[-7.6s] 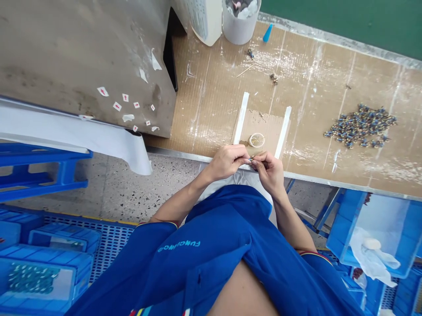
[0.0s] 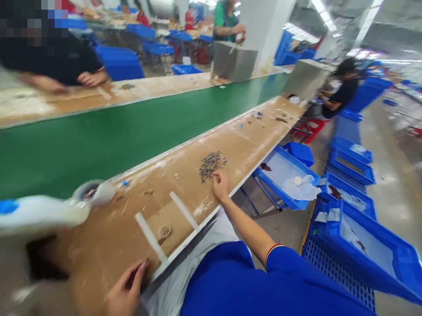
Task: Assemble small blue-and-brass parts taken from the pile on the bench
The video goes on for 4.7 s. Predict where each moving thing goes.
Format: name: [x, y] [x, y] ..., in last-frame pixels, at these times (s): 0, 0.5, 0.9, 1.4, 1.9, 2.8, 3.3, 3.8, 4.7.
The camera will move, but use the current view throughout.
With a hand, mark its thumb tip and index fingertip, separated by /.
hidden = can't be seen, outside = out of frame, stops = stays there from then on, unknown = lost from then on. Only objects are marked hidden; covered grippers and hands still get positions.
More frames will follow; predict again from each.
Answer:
small blue-and-brass part: hidden hidden [173, 227] [169, 233] [167, 232] [164, 238] [164, 238] [169, 227] hidden
left hand: [144, 261]/[148, 260] [160, 252]/[162, 247] [161, 249]/[163, 248] [164, 248]/[168, 242] [165, 245]/[171, 240] [167, 244]/[170, 240] [166, 245]/[170, 242] [164, 246]/[169, 242] [162, 248]/[165, 245]
right hand: [216, 176]/[214, 175] [209, 186]/[210, 185] [169, 228]/[173, 224] [168, 232]/[169, 232] [166, 230]/[170, 231] [161, 235]/[166, 237] [162, 237]/[166, 239] [166, 226]/[170, 228] [158, 192]/[163, 191]

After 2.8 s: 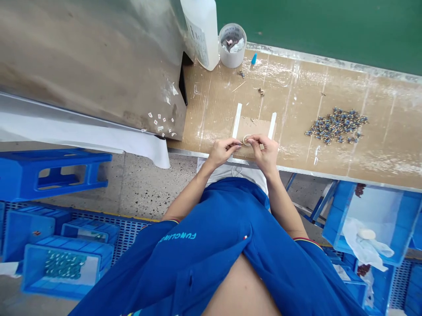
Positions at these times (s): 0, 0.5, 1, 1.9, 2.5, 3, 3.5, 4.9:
small blue-and-brass part: [246, 141] [244, 142] [256, 138] hidden hidden hidden hidden hidden
small blue-and-brass bead cluster: [262, 94] [262, 94] [262, 94] [263, 94] [254, 153] [247, 154] stops
left hand: [240, 147]/[242, 146] [240, 147]/[241, 146] [239, 146]/[241, 146] [236, 145]/[238, 145] [243, 152]/[242, 153] [244, 153]/[242, 155] stops
right hand: [249, 138]/[245, 142] [245, 139]/[243, 143] [258, 136]/[254, 139] [262, 95]/[265, 99] [254, 149]/[254, 151] [247, 152]/[247, 152] stops

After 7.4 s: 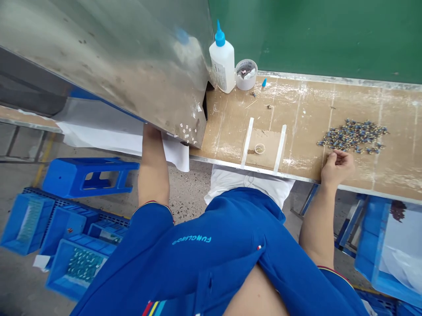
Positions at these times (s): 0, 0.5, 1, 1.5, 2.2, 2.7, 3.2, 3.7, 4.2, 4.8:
small blue-and-brass part: hidden hidden hidden [267, 150] [264, 146] [263, 152] [258, 156] [257, 156] [263, 149] hidden

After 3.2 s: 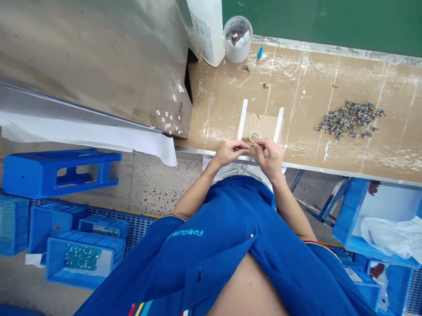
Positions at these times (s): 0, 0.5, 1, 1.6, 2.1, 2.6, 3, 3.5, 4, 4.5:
small blue-and-brass part: [253, 146] [252, 146] [258, 137] hidden hidden hidden hidden hidden hidden hidden
small blue-and-brass bead cluster: [265, 85] [265, 85] [265, 85] [263, 86] [267, 98] [279, 117] [258, 148] [254, 154] [252, 154] [249, 154]
left hand: [249, 151]/[250, 151] [248, 151]/[249, 151] [248, 150]/[248, 150] [247, 150]/[247, 149] [247, 150]/[247, 149] [248, 151]/[249, 149] [249, 151]/[251, 150] [252, 152]/[247, 155] [252, 154]/[247, 157] [249, 154]/[243, 158]
right hand: [254, 144]/[250, 146] [253, 145]/[250, 147] [260, 137]/[258, 138] [260, 82]/[264, 83] [267, 97]/[267, 98] [279, 115]/[277, 115] [259, 147]/[257, 147] [254, 149]/[254, 150] [250, 152]/[251, 154] [249, 154]/[250, 156]

